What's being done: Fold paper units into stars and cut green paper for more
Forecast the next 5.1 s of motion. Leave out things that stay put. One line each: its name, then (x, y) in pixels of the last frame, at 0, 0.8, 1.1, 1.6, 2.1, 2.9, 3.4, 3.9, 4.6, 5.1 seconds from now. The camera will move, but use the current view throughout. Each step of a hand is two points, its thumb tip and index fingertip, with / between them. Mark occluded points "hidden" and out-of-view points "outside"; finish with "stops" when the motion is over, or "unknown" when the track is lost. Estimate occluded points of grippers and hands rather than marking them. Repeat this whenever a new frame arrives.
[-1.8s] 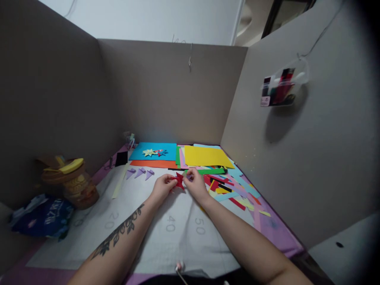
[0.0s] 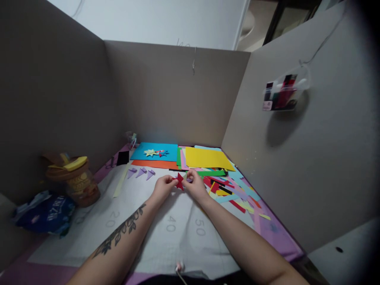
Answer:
left hand: (178, 180)/(175, 184) (176, 179)/(173, 181) (175, 179)/(172, 180) (175, 178)/(173, 180) (177, 180)/(172, 180) (178, 180)/(172, 176) (176, 179)/(176, 177) (176, 180)/(180, 177) (174, 181)/(177, 181) (173, 179)/(174, 179)

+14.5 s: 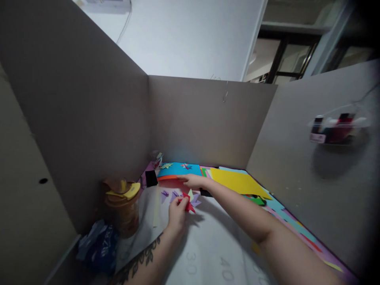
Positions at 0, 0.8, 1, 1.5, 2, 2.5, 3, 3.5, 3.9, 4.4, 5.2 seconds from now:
partly assembled multicolor paper star: (191, 201) (207, 211) (208, 208) (207, 209) (211, 207) (209, 211) (210, 207) (214, 204) stops
purple folded paper unit: hidden (187, 198) (187, 198) (187, 198) (186, 197) (195, 202) (195, 203) (200, 208) (207, 213) (209, 212) (206, 209)
left hand: (188, 197)/(187, 203) (206, 211)/(205, 213) (205, 210)/(203, 213) (205, 210)/(200, 216) (185, 190)/(183, 190) (195, 201)/(194, 198) (196, 203)/(194, 200) (201, 209)/(199, 198) (207, 214)/(208, 213) (200, 207)/(200, 198) (202, 206)/(202, 204)
right hand: (185, 182)/(178, 177) (208, 211)/(208, 206) (209, 209)/(211, 207) (208, 211)/(209, 206) (213, 207)/(213, 203) (211, 212)/(209, 207) (213, 209)/(211, 202) (216, 205)/(217, 197) (211, 207)/(215, 199) (215, 205)/(220, 199) (213, 208)/(215, 200)

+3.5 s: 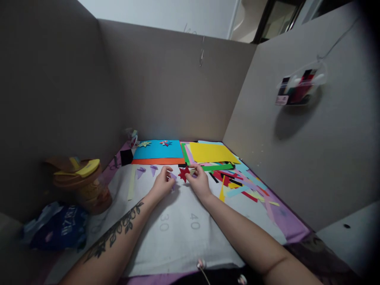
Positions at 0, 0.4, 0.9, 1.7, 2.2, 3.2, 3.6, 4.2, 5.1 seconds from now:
purple folded paper unit: (173, 179) (179, 182) (181, 181) (179, 179) (179, 179) (178, 182) (178, 181) (178, 182) (180, 185)
left hand: (174, 180)/(173, 171) (179, 183)/(180, 182) (173, 178)/(174, 171) (175, 177)/(175, 176) stops
right hand: (188, 174)/(189, 168) (184, 176)/(188, 169) (188, 174)/(192, 169) (185, 177)/(187, 170) (186, 177)/(188, 169) (184, 181)/(184, 173) stops

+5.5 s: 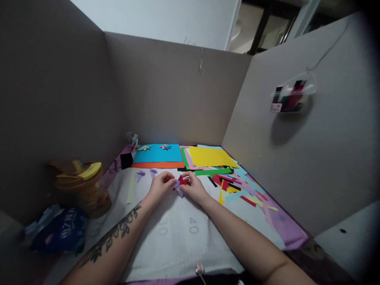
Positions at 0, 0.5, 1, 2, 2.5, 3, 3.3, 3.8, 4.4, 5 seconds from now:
left hand: (175, 180)/(174, 180) (175, 181)/(175, 181) (176, 180)/(177, 178) (176, 183)/(176, 184) (178, 188)/(179, 187) (178, 183)/(177, 182) (177, 186)/(177, 177) (174, 183)/(177, 181) (174, 184)/(178, 185) (174, 182)/(177, 184)

